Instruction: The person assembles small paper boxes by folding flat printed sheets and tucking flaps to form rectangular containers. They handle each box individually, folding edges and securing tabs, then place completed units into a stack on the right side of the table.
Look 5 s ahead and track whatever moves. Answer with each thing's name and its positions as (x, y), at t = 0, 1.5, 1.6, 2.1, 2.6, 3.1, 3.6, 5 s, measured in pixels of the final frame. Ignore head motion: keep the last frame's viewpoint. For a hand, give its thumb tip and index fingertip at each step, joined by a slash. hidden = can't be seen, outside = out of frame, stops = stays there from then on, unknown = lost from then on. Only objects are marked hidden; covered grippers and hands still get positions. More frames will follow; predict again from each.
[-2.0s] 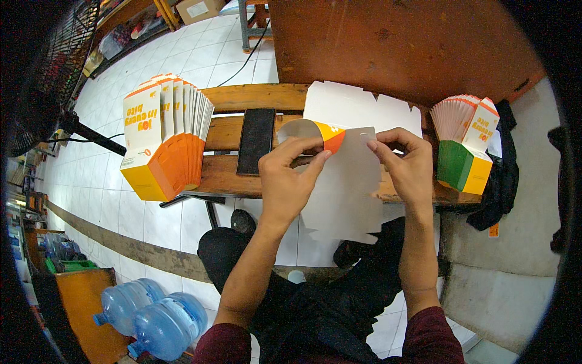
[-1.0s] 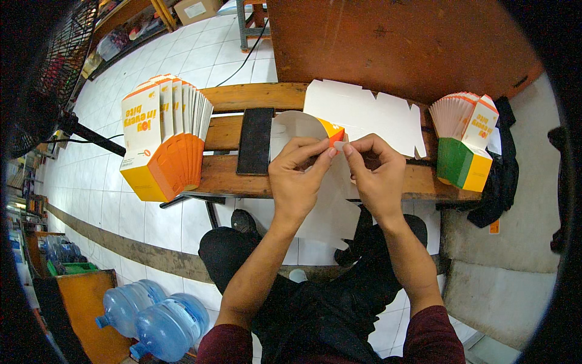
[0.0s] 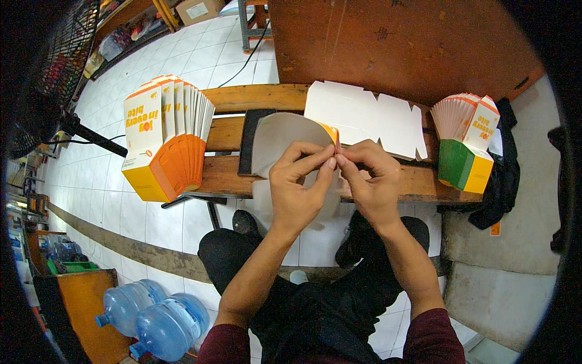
printed paper food box: (296, 159) (299, 142) (291, 139) (285, 145) (287, 143) (325, 114) (331, 141) (336, 178)
left hand: (331, 161)/(332, 145) (315, 153)/(311, 146) (321, 160)/(315, 149) (335, 163)/(319, 146) (336, 169)/(321, 150) (301, 156)/(306, 135) (297, 156)/(283, 113) (326, 202)/(326, 189)
right hand: (338, 161)/(338, 153) (360, 161)/(361, 148) (358, 163)/(359, 156) (352, 157)/(354, 158) (345, 161)/(348, 154) (374, 133)/(377, 110) (370, 173)/(370, 152) (348, 206)/(340, 203)

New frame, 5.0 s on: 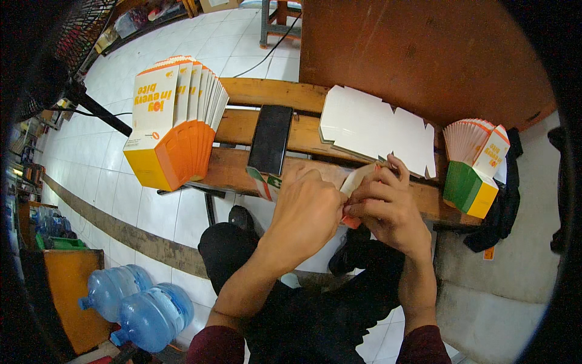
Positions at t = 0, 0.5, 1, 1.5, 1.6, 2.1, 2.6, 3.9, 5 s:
printed paper food box: (350, 187) (345, 188) (342, 183) (345, 234) (344, 236) (374, 182) (388, 165) (369, 154) (366, 152)
left hand: (337, 210)/(338, 197) (337, 205)/(342, 194) (333, 206)/(336, 196) (343, 213)/(351, 172) (331, 211)/(338, 177) (362, 181)/(356, 164) (352, 164)/(348, 145) (346, 192)/(362, 173) (340, 195)/(352, 185)
right hand: (359, 216)/(353, 213) (354, 214)/(352, 210) (353, 209)/(349, 210) (365, 207)/(359, 197) (379, 200)/(373, 190) (378, 180)/(383, 165) (379, 186)/(380, 183) (372, 196)/(366, 190) (359, 199)/(359, 193)

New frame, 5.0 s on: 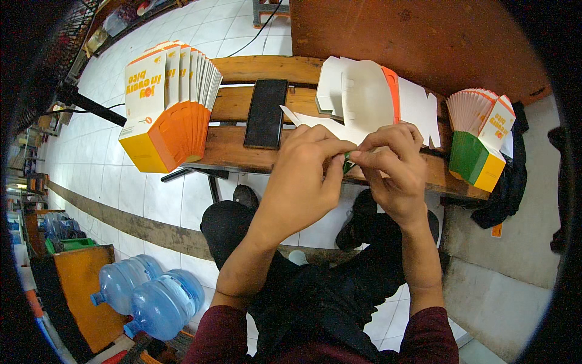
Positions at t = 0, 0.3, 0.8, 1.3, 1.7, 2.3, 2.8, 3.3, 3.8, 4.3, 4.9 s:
printed paper food box: (362, 114) (366, 118) (381, 162) (345, 194) (349, 135) (359, 164) (356, 167) (350, 147) (350, 141) (345, 125) (369, 174)
left hand: (337, 160)/(349, 149) (337, 152)/(349, 133) (353, 182)/(360, 155) (344, 129)/(338, 111) (340, 127)/(339, 114) (364, 139)/(360, 118) (361, 139)/(360, 122) (359, 132)/(362, 122) (363, 135)/(364, 122) (363, 138)/(366, 118) (295, 97)/(312, 91)
right hand: (358, 164)/(357, 157) (365, 154)/(365, 135) (426, 145)/(412, 124) (371, 161)/(375, 142) (386, 142)/(387, 139) (372, 133)/(374, 132) (368, 134)/(372, 136) (380, 141)/(383, 138) (378, 144)/(381, 138) (366, 145)/(370, 132) (393, 117)/(385, 112)

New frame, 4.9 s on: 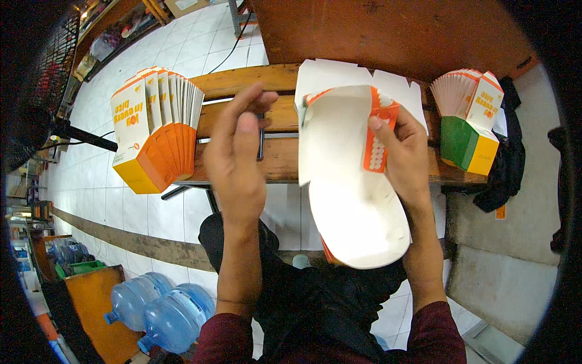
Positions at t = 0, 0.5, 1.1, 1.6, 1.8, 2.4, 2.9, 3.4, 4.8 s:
printed paper food box: (350, 177) (312, 188) (331, 133) (344, 151) (349, 197) (491, 130) (455, 117) (470, 121) (469, 121)
printed paper food box: (359, 77) (359, 77) (359, 77) (359, 77) (359, 77) (359, 77) (359, 77) (359, 77) (369, 112)
left hand: (259, 115)/(279, 104) (277, 111)/(297, 122) (295, 114)/(310, 126) (311, 133)/(318, 117) (341, 148)/(353, 144) (323, 136)/(332, 120) (336, 149)/(341, 139) (336, 145)/(338, 131) (326, 152)/(332, 141)
right hand: (367, 117)/(360, 112) (336, 138)/(332, 154) (361, 112)/(345, 120) (386, 185)/(359, 166) (375, 194)/(355, 164) (480, 153)/(502, 138) (447, 111)/(459, 106) (461, 109)/(473, 103) (355, 116)/(361, 106)

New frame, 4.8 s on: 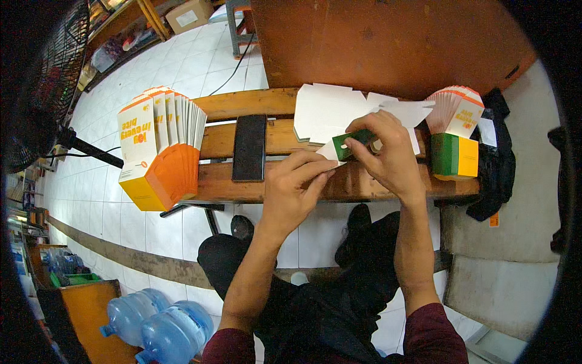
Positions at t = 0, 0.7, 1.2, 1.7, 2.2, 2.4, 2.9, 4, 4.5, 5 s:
printed paper food box: (364, 136) (343, 160) (341, 164) (356, 174) (338, 127) (296, 139) (339, 196) (330, 184) (327, 181) (284, 164)
left hand: (325, 174)/(330, 164) (324, 165)/(329, 143) (320, 171)/(331, 148) (321, 183)/(338, 156) (311, 161)/(310, 150) (286, 165)/(282, 141) (321, 220)/(317, 205) (334, 163)/(329, 146) (329, 162)/(323, 144) (323, 164)/(323, 146)
right hand: (351, 140)/(356, 131) (337, 168)/(337, 165) (338, 169)/(336, 166) (343, 173)/(347, 139) (332, 202)/(353, 145) (332, 189)/(332, 168) (409, 211)/(390, 201) (340, 155)/(343, 159) (336, 157)/(341, 159) (326, 175)/(323, 153)

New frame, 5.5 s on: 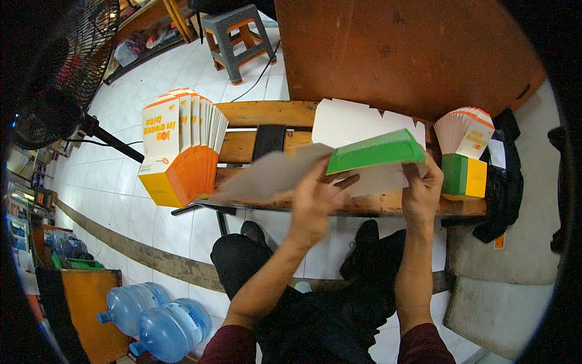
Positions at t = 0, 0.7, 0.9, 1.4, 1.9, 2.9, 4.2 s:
printed paper food box: (327, 168) (284, 141) (292, 145) (311, 161) (313, 160) (307, 164) (331, 152)
left hand: (344, 189)/(352, 161) (308, 161)/(298, 141) (326, 171)/(321, 160) (322, 171)/(321, 166) (318, 165)/(318, 157) (344, 173)/(339, 165) (328, 183)/(320, 136)
right hand: (395, 163)/(393, 144) (379, 177)/(380, 147) (350, 185)/(347, 168) (363, 175)/(366, 169) (356, 179)/(359, 169) (353, 169)/(354, 169) (365, 187)/(369, 175)

